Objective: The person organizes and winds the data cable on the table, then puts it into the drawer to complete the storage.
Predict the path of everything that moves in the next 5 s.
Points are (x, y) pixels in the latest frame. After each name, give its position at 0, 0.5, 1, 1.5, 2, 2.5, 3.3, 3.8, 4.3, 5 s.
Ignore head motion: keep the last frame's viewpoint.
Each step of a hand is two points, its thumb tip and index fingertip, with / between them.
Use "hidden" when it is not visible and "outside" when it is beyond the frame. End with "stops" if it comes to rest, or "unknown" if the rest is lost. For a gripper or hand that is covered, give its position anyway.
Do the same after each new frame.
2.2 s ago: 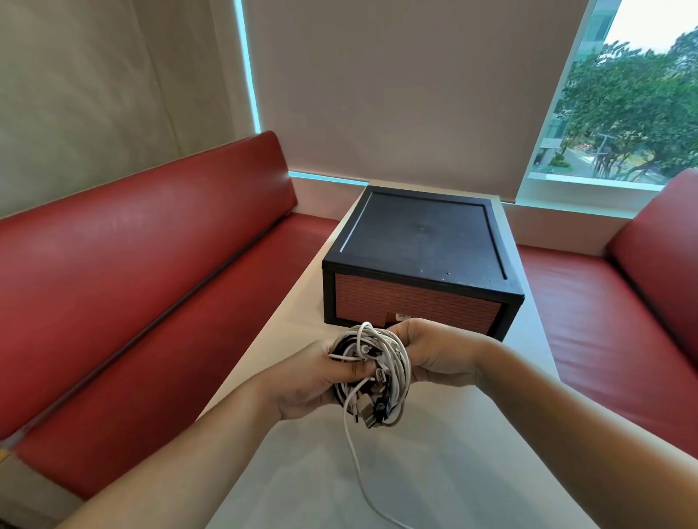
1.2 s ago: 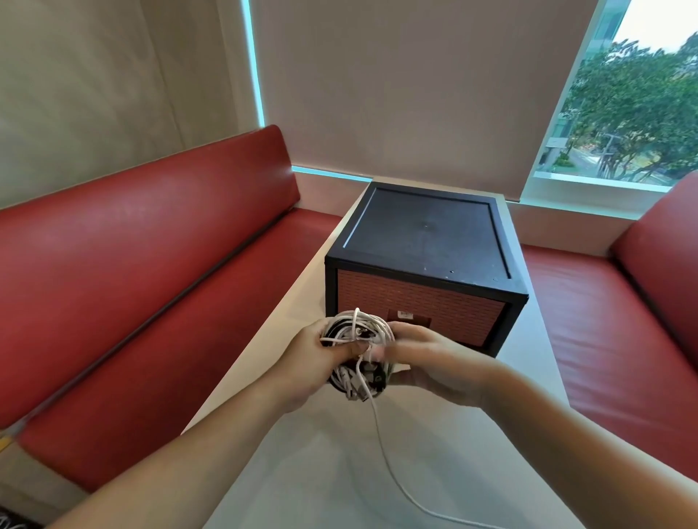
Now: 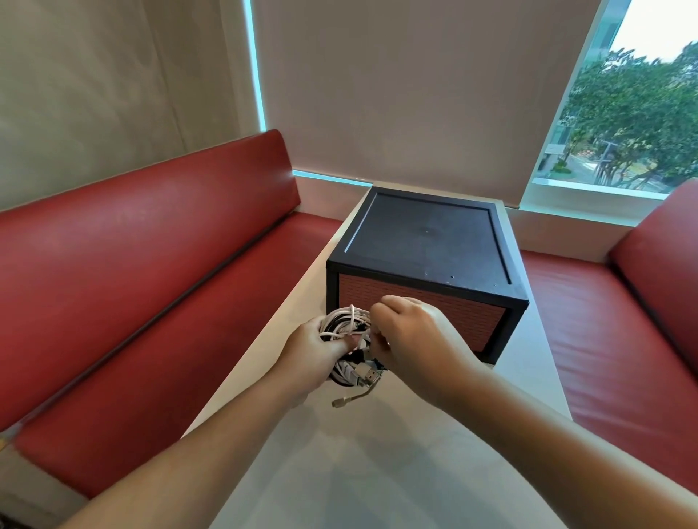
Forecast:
bundle of white and black data cables: (351, 348) (357, 352) (363, 353) (364, 364) (334, 363) (305, 359) (306, 348) (303, 350) (327, 364) (341, 343)
left hand: (358, 334)/(354, 323) (364, 340)/(362, 321) (369, 343)/(370, 319) (376, 357)/(381, 332) (345, 357)/(351, 334) (318, 357)/(326, 332) (320, 346)/(331, 324) (315, 343)/(326, 324) (339, 359)/(350, 339) (351, 319)/(345, 321)
right hand: (377, 344)/(382, 340) (372, 336)/(371, 343) (378, 351)/(365, 359) (390, 338)/(395, 322) (395, 334)/(418, 350) (431, 322)/(445, 330) (431, 354)/(451, 329) (441, 371)/(458, 370) (374, 343)/(380, 365) (380, 339)/(383, 362)

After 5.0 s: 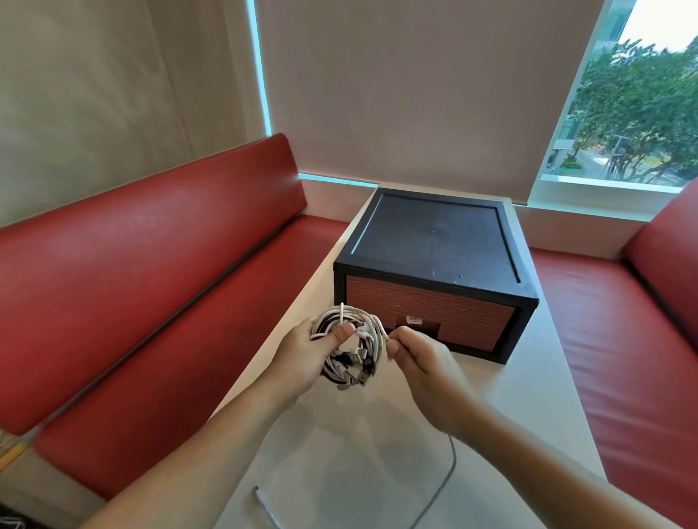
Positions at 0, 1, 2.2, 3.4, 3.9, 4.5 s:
bundle of white and black data cables: (349, 345) (357, 327) (357, 350) (371, 363) (337, 372) (324, 373)
left hand: (359, 320)/(353, 323) (361, 331)/(366, 322) (350, 339)/(345, 334) (365, 349)/(370, 336) (327, 365)/(336, 353) (335, 367)/(329, 355)
right hand: (388, 340)/(392, 362) (382, 348)/(383, 340) (403, 361)/(382, 345) (387, 344)/(394, 342) (432, 318)/(438, 328) (433, 303)/(445, 321)

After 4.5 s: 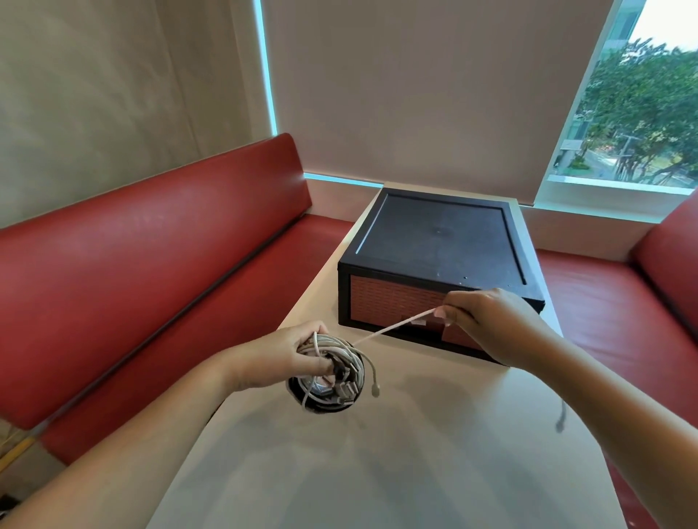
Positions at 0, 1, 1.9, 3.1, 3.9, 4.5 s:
bundle of white and black data cables: (327, 373) (346, 321) (360, 331) (364, 371) (381, 380) (387, 376)
left hand: (339, 367)/(333, 355) (347, 323)/(369, 309) (379, 341)/(356, 317) (362, 364)/(366, 353) (376, 380)/(376, 360) (396, 376)/(389, 349)
right hand: (438, 304)/(449, 322) (360, 348)/(358, 350) (371, 325)/(360, 303) (372, 321)/(374, 330) (387, 367)/(373, 379) (394, 339)/(391, 333)

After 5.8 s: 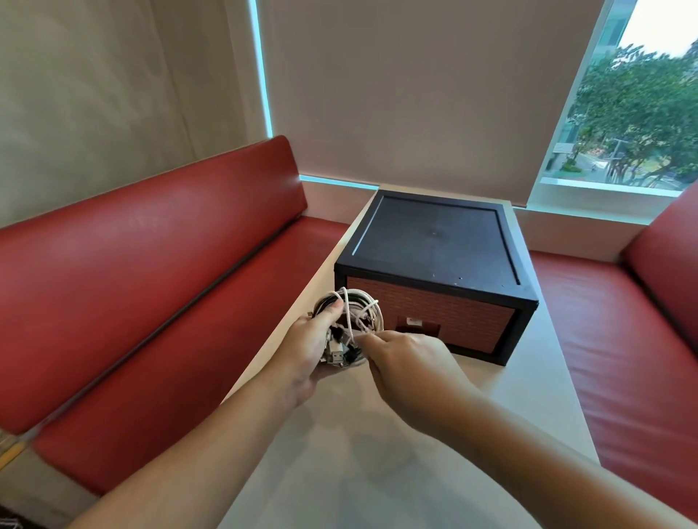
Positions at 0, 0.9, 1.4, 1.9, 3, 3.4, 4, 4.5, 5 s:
bundle of white and black data cables: (348, 327) (348, 320) (356, 328) (367, 338) (366, 346) (369, 350) (371, 351) (373, 365) (360, 372)
left hand: (344, 302)/(356, 314) (349, 292)/(347, 302) (373, 324)/(369, 307) (379, 345)/(374, 317) (375, 358)/(380, 331) (379, 352)/(377, 328) (376, 350)/(383, 335) (383, 372)/(387, 368) (357, 328)/(370, 360)
right hand: (370, 352)/(350, 336) (362, 338)/(350, 333) (353, 320)/(366, 288) (369, 328)/(372, 312) (372, 335)/(370, 306) (375, 335)/(369, 312) (379, 357)/(366, 349) (390, 346)/(389, 339) (428, 318)/(415, 326)

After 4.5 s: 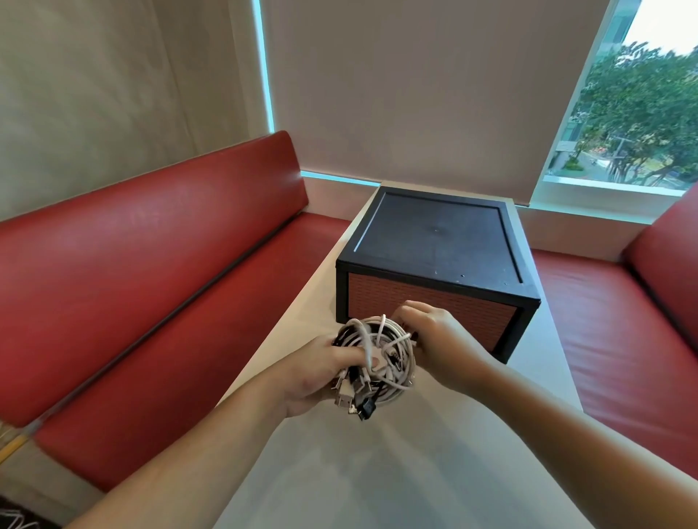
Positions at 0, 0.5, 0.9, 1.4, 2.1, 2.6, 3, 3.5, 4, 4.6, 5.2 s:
bundle of white and black data cables: (374, 362) (361, 369) (339, 334) (360, 324) (368, 337) (370, 346) (378, 353) (383, 350) (385, 357) stops
left hand: (385, 369)/(389, 365) (359, 324)/(372, 357) (331, 307)/(343, 321) (349, 309)/(371, 311) (369, 324)/(383, 325) (374, 336)/(384, 335) (383, 341)/(390, 348) (387, 345)/(394, 341) (393, 357)/(384, 339) (380, 344)/(377, 348) (385, 362)/(396, 359)
right hand: (392, 343)/(391, 336) (430, 316)/(417, 324) (402, 322)/(409, 348) (356, 358)/(364, 366) (386, 320)/(384, 315) (393, 313)/(393, 314) (405, 338)/(416, 331) (404, 326)/(417, 321) (389, 361)/(383, 323) (385, 351)/(389, 320) (390, 349)/(373, 319)

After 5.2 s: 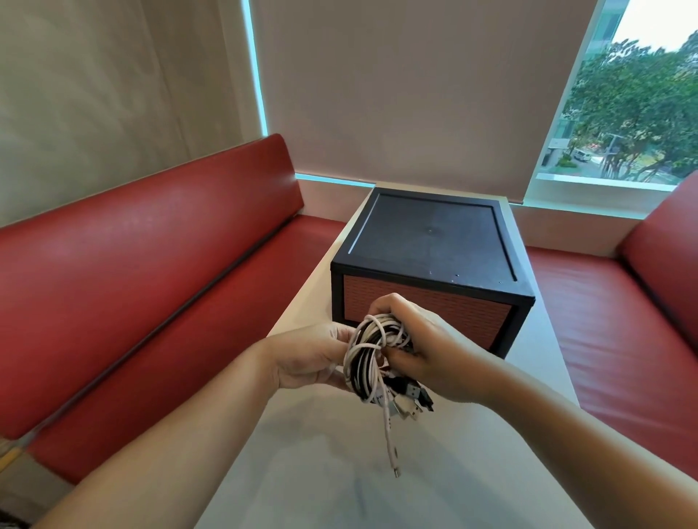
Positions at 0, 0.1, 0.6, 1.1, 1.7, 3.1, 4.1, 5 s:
bundle of white and black data cables: (382, 362) (385, 367) (392, 369) (398, 373) (405, 360) (380, 369) stops
left hand: (380, 364)/(390, 361) (383, 372)/(392, 365) (378, 351)/(389, 350) (373, 332)/(389, 325) (357, 327)/(358, 337) (384, 356)/(374, 319) (390, 351)/(365, 329) (379, 357)/(379, 345)
right hand: (384, 351)/(366, 321) (386, 356)/(363, 321) (383, 358)/(356, 310) (395, 358)/(373, 323) (398, 346)/(383, 316) (381, 357)/(358, 319) (377, 355)/(359, 317) (375, 368)/(367, 326)

